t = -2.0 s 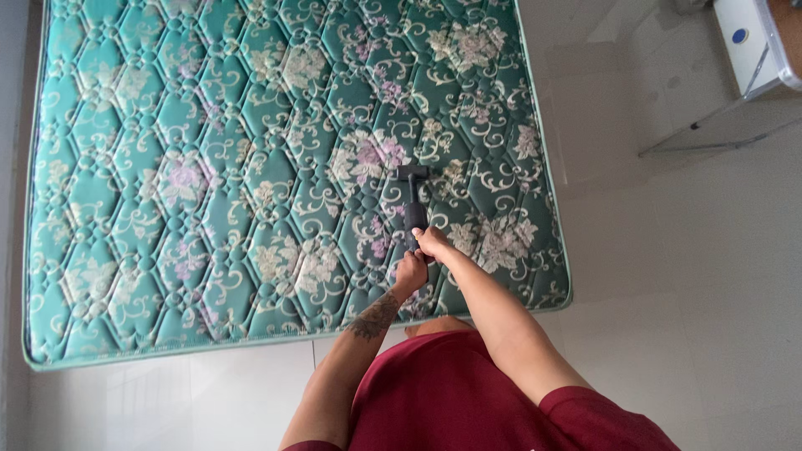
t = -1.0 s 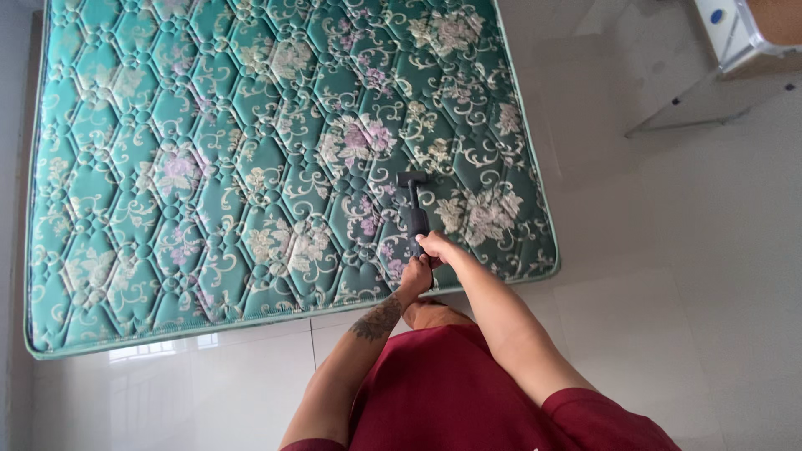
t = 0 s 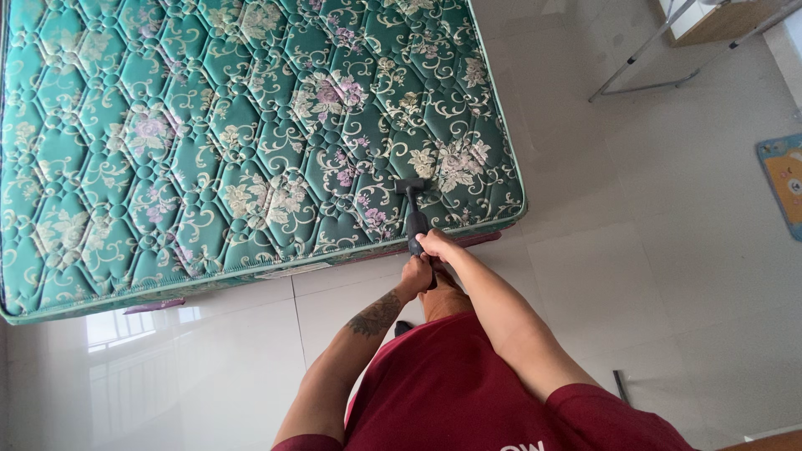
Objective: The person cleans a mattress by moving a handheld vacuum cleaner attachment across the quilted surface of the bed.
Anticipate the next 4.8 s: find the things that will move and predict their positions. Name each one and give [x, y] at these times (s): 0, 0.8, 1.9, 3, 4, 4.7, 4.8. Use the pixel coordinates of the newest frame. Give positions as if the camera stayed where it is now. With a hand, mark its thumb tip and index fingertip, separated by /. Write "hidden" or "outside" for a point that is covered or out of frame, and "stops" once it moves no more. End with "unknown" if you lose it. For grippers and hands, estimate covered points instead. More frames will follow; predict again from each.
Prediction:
black handheld vacuum cleaner: [416, 224] [414, 110] [436, 185] [443, 166] [440, 112] [486, 204] [491, 211]
left hand: [426, 253]/[423, 264] [423, 133]/[420, 140] [442, 211]/[439, 222] [450, 194]/[449, 207] [447, 137]/[447, 153] [501, 234]/[503, 245] [506, 239]/[506, 251]
right hand: [414, 234]/[427, 241] [410, 122]/[418, 139] [431, 195]/[443, 210] [441, 177]/[453, 197] [436, 124]/[445, 139] [485, 215]/[493, 228] [489, 224]/[499, 238]

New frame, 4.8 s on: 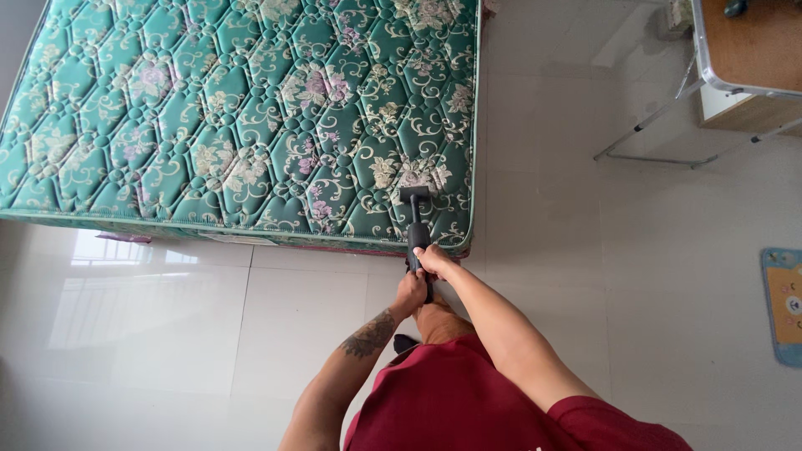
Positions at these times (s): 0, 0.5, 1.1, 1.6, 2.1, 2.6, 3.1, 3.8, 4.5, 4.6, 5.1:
black handheld vacuum cleaner: [419, 236] [420, 228] [412, 140] [413, 131] [446, 189] [473, 223] [461, 196] [424, 118] [453, 136] [464, 143] [506, 164]
left hand: [421, 267]/[423, 279] [424, 259]/[423, 269] [417, 161]/[416, 174] [417, 152]/[418, 167] [454, 213]/[452, 224] [487, 250]/[485, 261] [474, 221]/[473, 234] [443, 136]/[446, 151] [471, 155]/[474, 169] [482, 163]/[485, 176] [527, 184]/[526, 195]
right hand: [414, 248]/[423, 264] [415, 238]/[423, 257] [407, 152]/[418, 168] [407, 142]/[419, 157] [441, 201]/[449, 215] [472, 236]/[482, 250] [461, 208]/[470, 221] [426, 129]/[440, 139] [455, 149]/[467, 159] [465, 157]/[476, 167] [510, 174]/[521, 182]

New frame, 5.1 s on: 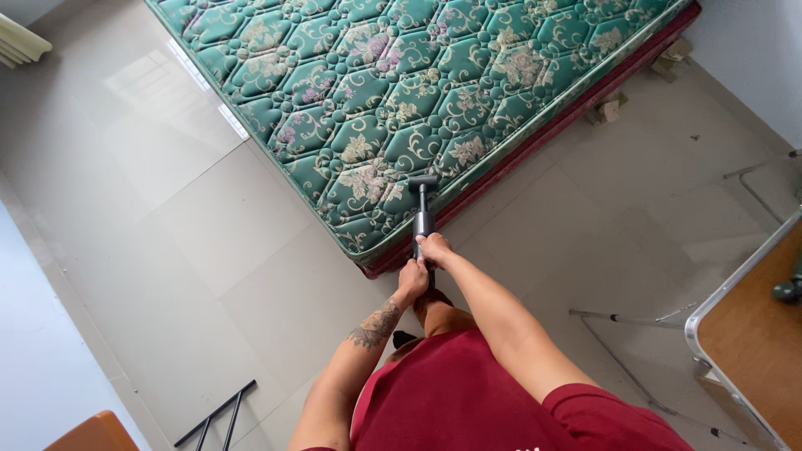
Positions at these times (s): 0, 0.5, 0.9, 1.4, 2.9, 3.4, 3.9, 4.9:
black handheld vacuum cleaner: [424, 224] [422, 191] [415, 119] [412, 105] [446, 152] [425, 74] [421, 67] [486, 127]
left hand: [421, 254]/[419, 264] [423, 221]/[420, 233] [422, 142]/[420, 158] [420, 129]/[421, 147] [452, 178]/[451, 193] [437, 93]/[441, 112] [431, 85]/[433, 102] [495, 153]/[494, 168]
right hand: [417, 235]/[424, 250] [416, 203]/[424, 217] [411, 129]/[422, 147] [407, 117]/[416, 130] [442, 167]/[452, 179] [423, 87]/[436, 98] [419, 82]/[432, 93] [484, 142]/[495, 154]

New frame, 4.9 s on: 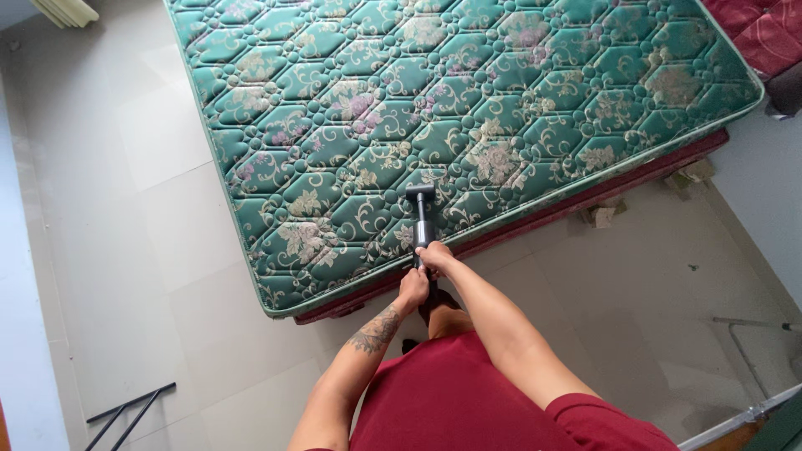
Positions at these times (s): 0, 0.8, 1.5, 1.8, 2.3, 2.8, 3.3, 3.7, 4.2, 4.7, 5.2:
black handheld vacuum cleaner: [424, 233] [420, 157] [417, 131] [436, 160] [471, 220] [471, 201] [450, 126] [445, 104] [469, 138] [509, 196] [512, 195]
left hand: [422, 264]/[422, 276] [424, 178]/[424, 194] [420, 152]/[423, 169] [439, 184]/[443, 200] [478, 249]/[477, 262] [478, 226]/[476, 241] [459, 146]/[457, 161] [457, 123]/[454, 139] [484, 157]/[478, 173] [526, 226]/[521, 240] [531, 225]/[526, 237]
right hand: [416, 248]/[426, 262] [415, 169]/[424, 182] [410, 145]/[422, 156] [431, 172]/[440, 183] [466, 236]/[478, 249] [466, 215]/[475, 228] [447, 139]/[459, 151] [442, 115]/[454, 127] [466, 151]/[479, 164] [507, 211]/[521, 225] [512, 208]/[525, 223]

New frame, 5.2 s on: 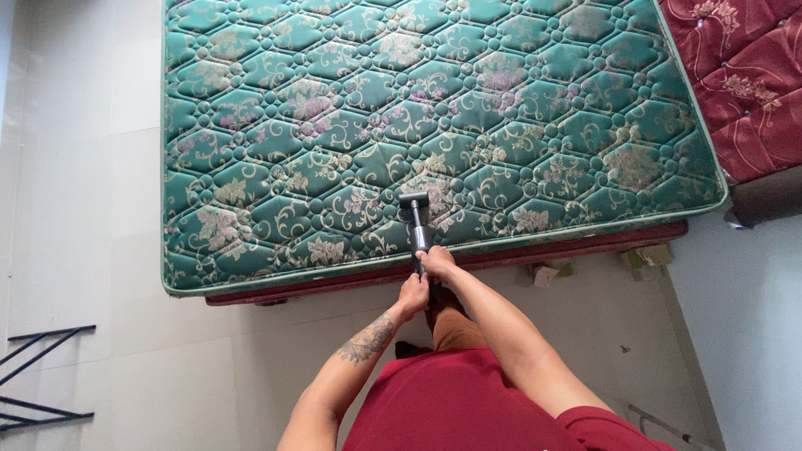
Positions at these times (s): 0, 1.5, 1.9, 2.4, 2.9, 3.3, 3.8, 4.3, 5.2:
black handheld vacuum cleaner: [420, 238] [431, 140] [446, 197] [464, 234] [462, 199] [459, 141] [459, 135] [472, 185] [489, 238]
left hand: [426, 274]/[423, 283] [438, 165]/[431, 177] [450, 226]/[447, 239] [466, 267]/[463, 278] [464, 225]/[462, 238] [463, 165]/[467, 180] [464, 157]/[462, 172] [477, 209]/[474, 223] [504, 270]/[498, 276]
right hand: [415, 251]/[426, 270] [426, 152]/[435, 168] [439, 209]/[450, 223] [458, 248]/[468, 266] [457, 211]/[463, 224] [456, 148]/[460, 161] [454, 145]/[458, 157] [466, 197]/[470, 208] [490, 249]/[495, 261]

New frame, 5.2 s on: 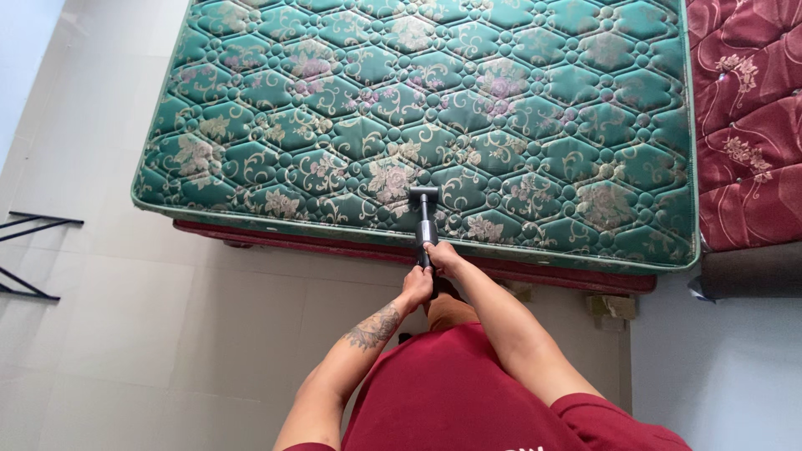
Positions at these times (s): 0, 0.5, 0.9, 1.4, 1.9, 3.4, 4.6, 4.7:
black handheld vacuum cleaner: [426, 232] [431, 162] [434, 110] [427, 118] [396, 177] [374, 135] [340, 147] [331, 163]
left hand: [429, 265]/[426, 272] [433, 191]/[427, 203] [436, 132]/[431, 145] [427, 142]/[420, 154] [390, 201]/[384, 213] [373, 159]/[367, 172] [334, 173]/[331, 184] [323, 189]/[320, 200]
right hand: [424, 242]/[427, 255] [426, 169]/[428, 184] [429, 115]/[432, 131] [419, 126]/[422, 140] [383, 185]/[388, 199] [364, 145]/[372, 161] [326, 154]/[330, 167] [316, 172]/[321, 186]

